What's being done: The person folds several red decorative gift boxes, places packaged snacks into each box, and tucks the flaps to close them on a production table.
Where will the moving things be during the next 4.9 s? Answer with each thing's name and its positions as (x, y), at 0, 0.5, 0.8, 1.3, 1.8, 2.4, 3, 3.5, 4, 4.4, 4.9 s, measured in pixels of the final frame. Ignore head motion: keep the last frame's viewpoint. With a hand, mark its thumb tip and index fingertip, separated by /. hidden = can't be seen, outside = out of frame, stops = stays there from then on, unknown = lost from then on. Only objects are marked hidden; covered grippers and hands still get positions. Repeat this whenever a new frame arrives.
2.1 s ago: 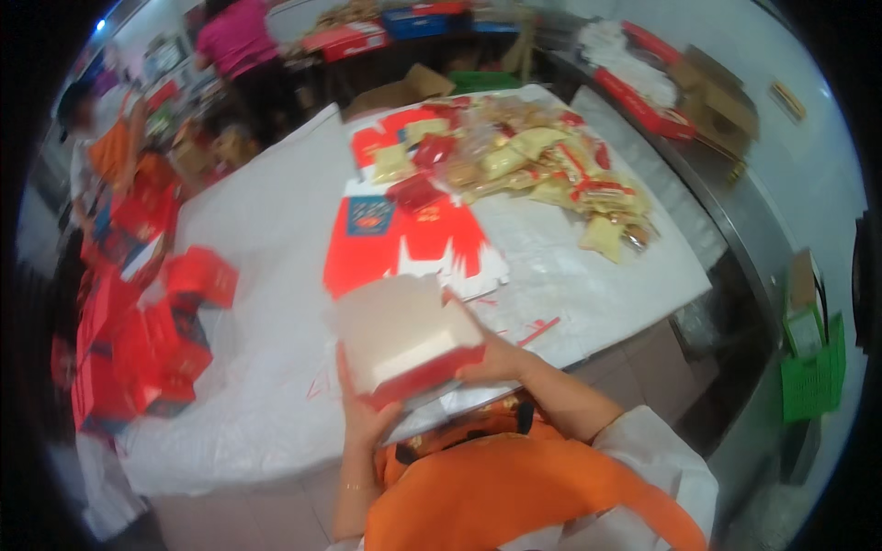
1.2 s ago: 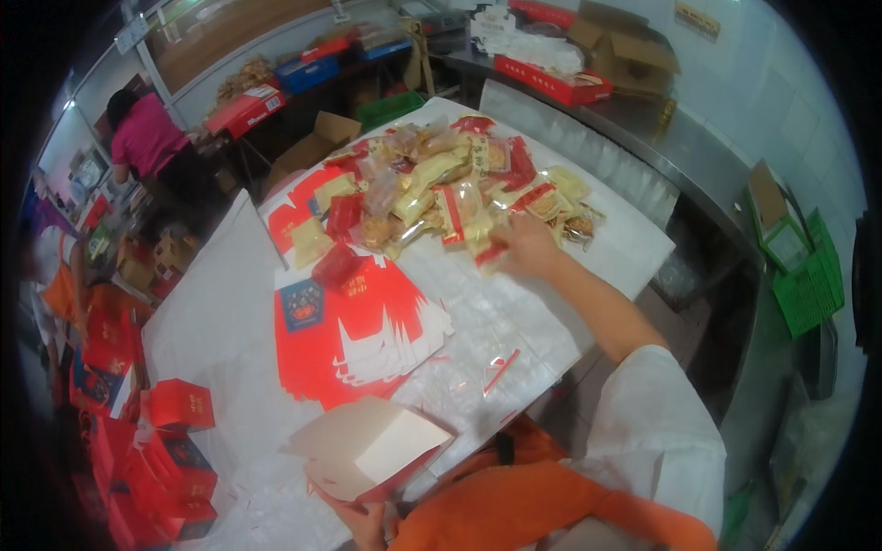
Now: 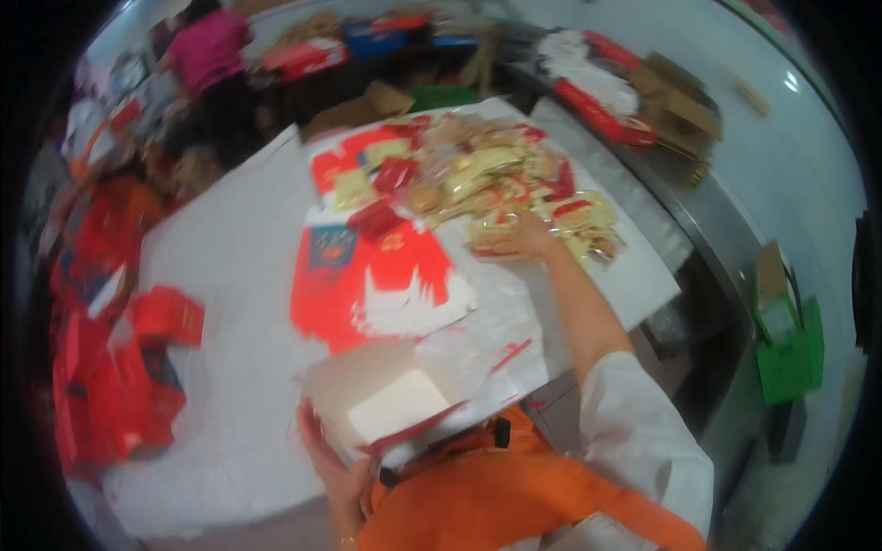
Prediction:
red gift box with handle: (382, 399) (387, 392) (381, 393) (377, 385) (386, 378) (381, 387) (386, 377) (389, 386) (388, 394) (387, 390) (390, 384)
yellow and red snack packets: (496, 234) (478, 232) (313, 433) (350, 423) (367, 415) (365, 410) (365, 410) hidden hidden hidden hidden
left hand: (375, 451)/(302, 401) (411, 443)/(354, 384) (389, 436)/(370, 430) (399, 442)/(387, 442) (396, 440)/(381, 437) (373, 435)/(290, 375) (378, 408)/(363, 374) (368, 401)/(360, 394) (354, 412)/(345, 419) (351, 405)/(328, 382) (356, 391)/(339, 360)
right hand: (498, 243)/(515, 222) (496, 253)/(502, 219) (439, 401)/(389, 372) (406, 401)/(385, 387) (394, 396)/(394, 368) (455, 336)/(430, 284) (424, 391)/(418, 372) (424, 389)/(412, 367) (419, 392)/(402, 371) (410, 381)/(383, 344) (397, 380)/(381, 346)

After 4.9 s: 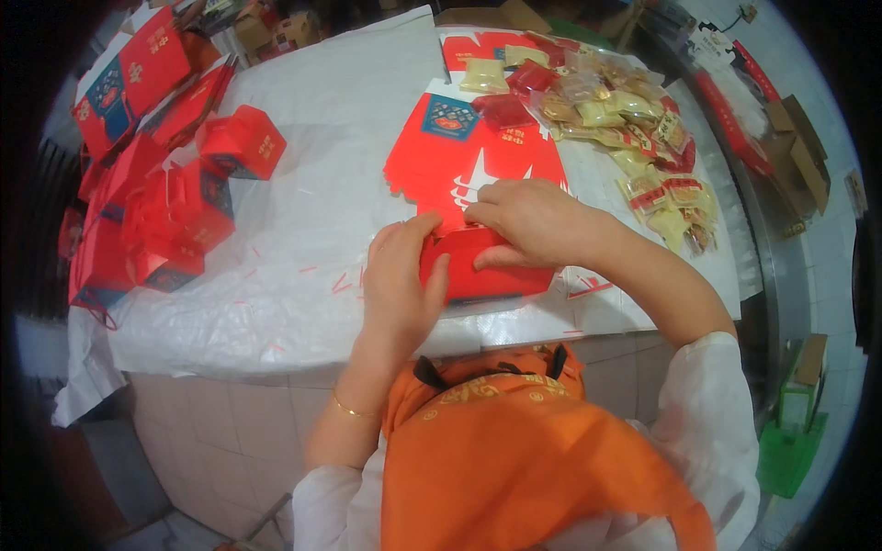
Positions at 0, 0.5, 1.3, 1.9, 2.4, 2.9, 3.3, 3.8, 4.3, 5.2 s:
left hand: (442, 260)/(439, 220) (448, 266)/(442, 233) (449, 267)/(438, 244) (428, 266)/(428, 274) (429, 265)/(434, 262) (452, 261)/(454, 247) (449, 270)/(457, 264) (444, 280)/(457, 272) (455, 267)/(459, 268) (453, 277)/(454, 261)
right hand: (486, 264)/(482, 223) (490, 273)/(488, 237) (492, 272)/(492, 226) (506, 272)/(507, 257) (498, 251)/(492, 242) (498, 250)/(496, 244) (501, 270)/(494, 264) (508, 280)/(500, 275) (516, 282)/(498, 269) (505, 292)/(508, 269)

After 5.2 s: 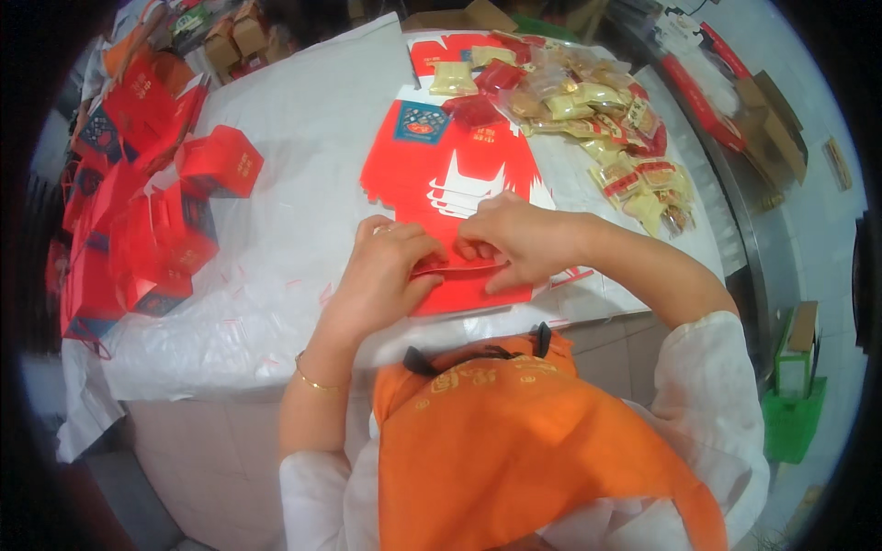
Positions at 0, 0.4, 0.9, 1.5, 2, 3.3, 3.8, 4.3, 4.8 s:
left hand: (434, 277)/(434, 262) (435, 278)/(434, 267) (434, 268)/(430, 263) (412, 265)/(426, 251) (413, 267)/(417, 245) (399, 255)/(400, 213) (398, 267)/(399, 251) (394, 281)/(388, 274) (420, 285)/(417, 281)
right hand: (486, 288)/(487, 265) (489, 272)/(482, 266) (481, 264)/(474, 253) (483, 253)/(456, 242) (460, 252)/(434, 243) (474, 245)/(457, 229) (458, 266)/(437, 251) (458, 277)/(460, 250) (448, 258)/(456, 249)

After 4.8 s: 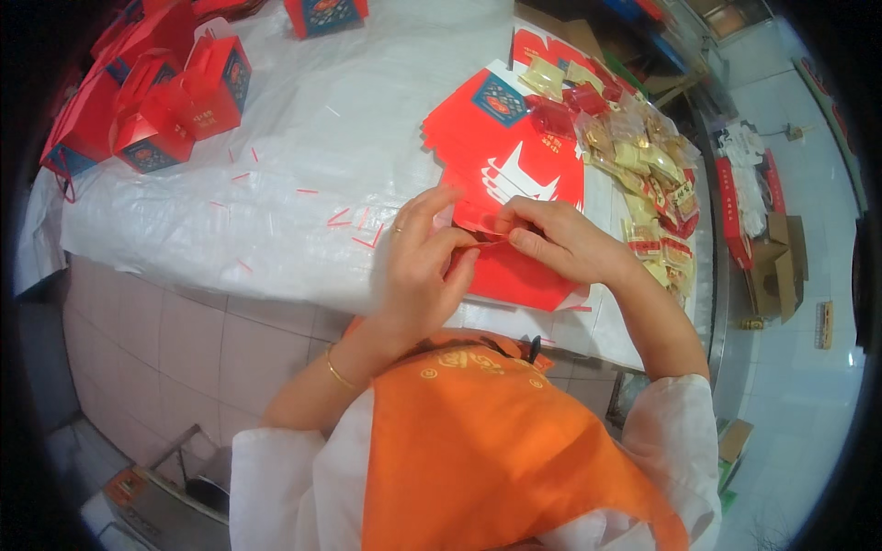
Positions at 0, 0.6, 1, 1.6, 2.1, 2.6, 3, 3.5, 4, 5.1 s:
red gift box with handle: (507, 262) (504, 258) (507, 261) (500, 255) (498, 257) (497, 257) (502, 255) (511, 259) (496, 251) (487, 257)
left hand: (461, 252)/(464, 247) (445, 237)/(455, 235) (465, 235)/(460, 227) (469, 235)/(480, 199) (464, 238)/(476, 235) (470, 243)/(471, 239) (475, 242)/(471, 231) (486, 222)/(491, 212) (494, 290)/(510, 267) (429, 234)/(431, 221)
right hand: (507, 240)/(509, 235) (517, 253)/(507, 230) (514, 252)/(513, 228) (527, 253)/(520, 231) (531, 265)/(515, 244) (522, 262)/(517, 249) (533, 260)/(536, 244) (541, 262)/(534, 240) (531, 256)/(522, 236) (484, 248)/(488, 252)

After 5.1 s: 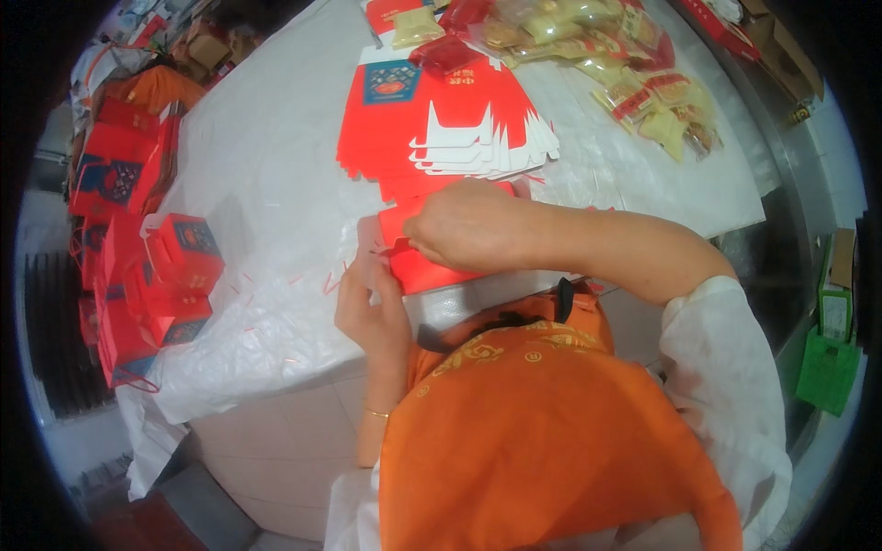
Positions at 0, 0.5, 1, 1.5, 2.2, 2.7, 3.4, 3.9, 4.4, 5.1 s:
red gift box with handle: (444, 245) (442, 246) (444, 244) (447, 243) (455, 247) (459, 243) (448, 206) (422, 206) (452, 273) (446, 279)
left hand: (380, 263)/(376, 250) (381, 255)/(374, 243) (385, 260)/(370, 227) (387, 272)/(382, 235) (386, 261)/(387, 248) (394, 254)/(393, 244) (354, 217)/(345, 195) (442, 298)/(390, 277) (402, 267)/(379, 242) (376, 281)/(375, 280)
right hand: (430, 243)/(441, 241) (402, 252)/(411, 244) (409, 252)/(411, 245) (419, 254)/(399, 224) (427, 262)/(363, 212) (444, 241)/(369, 207) (489, 166)/(471, 176) (464, 178)/(448, 174) (438, 256)/(430, 237) (410, 276)/(411, 271)

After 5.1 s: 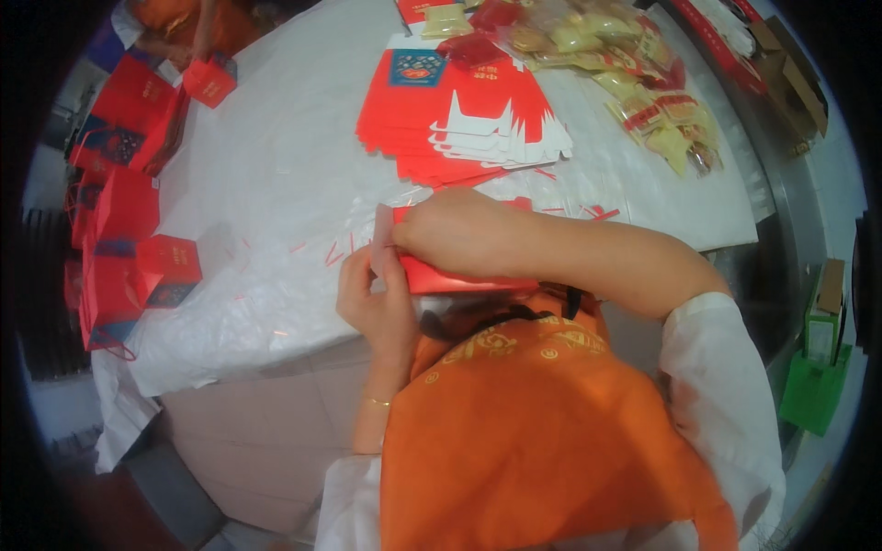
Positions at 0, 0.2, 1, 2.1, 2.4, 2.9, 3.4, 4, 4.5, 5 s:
red gift box with handle: (458, 256) (454, 255) (457, 259) (444, 247) (368, 184) (260, 117) (253, 121) stops
left hand: (387, 250)/(385, 250) (382, 251)/(379, 253) (381, 269)/(379, 246) (358, 248)/(357, 249) (329, 262)/(320, 256) (316, 291)/(305, 281) (297, 300)/(256, 289) (350, 278)/(306, 262) (542, 263)/(552, 219) (372, 121)/(358, 107)
right hand: (423, 247)/(424, 244) (418, 252)/(427, 249) (414, 249)/(417, 247) (446, 240)/(458, 229) (360, 157)/(377, 142) (242, 101)/(246, 97) (278, 50)/(268, 43) (534, 206)/(520, 194) (573, 223)/(563, 201) (517, 136)/(516, 109)

